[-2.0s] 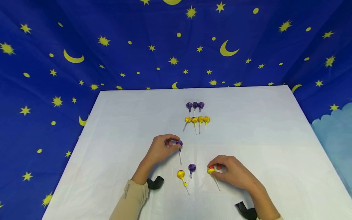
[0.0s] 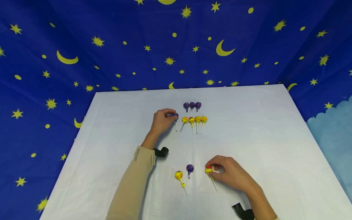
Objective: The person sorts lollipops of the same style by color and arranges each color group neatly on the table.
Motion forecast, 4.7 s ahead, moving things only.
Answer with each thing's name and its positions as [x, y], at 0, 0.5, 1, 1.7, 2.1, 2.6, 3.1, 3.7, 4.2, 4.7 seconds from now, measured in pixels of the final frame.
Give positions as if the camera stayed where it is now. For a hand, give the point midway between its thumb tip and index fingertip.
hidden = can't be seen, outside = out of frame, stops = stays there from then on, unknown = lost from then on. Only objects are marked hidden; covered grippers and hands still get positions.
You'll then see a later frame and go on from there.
purple lollipop: [176, 116] [178, 111] [179, 107] stops
left hand: [175, 114] [177, 109] [179, 105] [180, 105] [180, 104] [174, 105] [173, 110] [172, 120] [174, 137] [175, 153]

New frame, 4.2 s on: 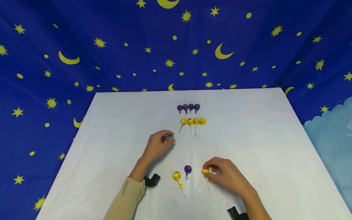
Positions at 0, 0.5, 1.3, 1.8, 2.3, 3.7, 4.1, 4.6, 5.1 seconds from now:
yellow lollipop: [206, 172] [205, 172] [205, 172] [205, 172] [205, 172] [209, 140] [208, 130] [208, 122] [207, 121]
left hand: [173, 138] [173, 154] [175, 172] [176, 175] stops
right hand: [203, 172] [203, 172] [203, 172] [202, 172] [202, 172] [208, 139] [208, 129] [208, 121] [207, 121]

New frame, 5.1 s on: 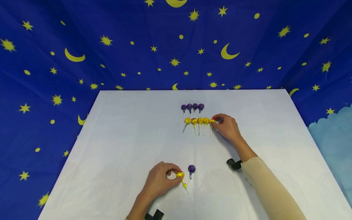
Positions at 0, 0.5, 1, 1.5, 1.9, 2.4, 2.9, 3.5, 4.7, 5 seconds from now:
yellow lollipop: [180, 176] [181, 176] [181, 176] [181, 175] [180, 176] [180, 175] [180, 175] [181, 175] [176, 150] [177, 142]
left hand: [180, 176] [181, 176] [180, 175] [180, 176] [180, 176] [180, 175] [180, 175] [180, 175] [176, 149] [176, 141]
right hand: [211, 121] [212, 118] [217, 116] [206, 131] [200, 142] [193, 155] [189, 167] [190, 169] stops

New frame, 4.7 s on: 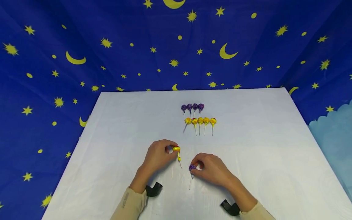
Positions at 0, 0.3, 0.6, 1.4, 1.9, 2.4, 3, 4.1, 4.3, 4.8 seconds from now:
yellow lollipop: [177, 150] [177, 142] [177, 138] [177, 131] [178, 126] [180, 122] stops
purple lollipop: [192, 169] [192, 168] [192, 168] [192, 168] [192, 168] [192, 168] [192, 168] [193, 166] [194, 164] [197, 151]
left hand: [176, 149] [177, 141] [177, 137] [176, 130] [177, 125] [180, 121] stops
right hand: [190, 169] [190, 169] [190, 169] [190, 169] [190, 169] [190, 169] [190, 169] [191, 167] [192, 164] [195, 152]

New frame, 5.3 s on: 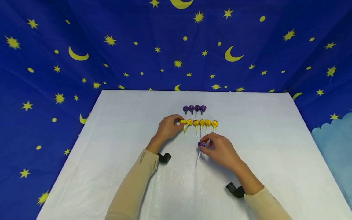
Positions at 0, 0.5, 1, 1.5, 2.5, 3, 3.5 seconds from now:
purple lollipop: [201, 145] [203, 141] [204, 138] [206, 134] [210, 121] [210, 115] [209, 111]
right hand: [199, 145] [200, 142] [202, 139] [204, 134] [208, 122] [208, 115] [208, 111]

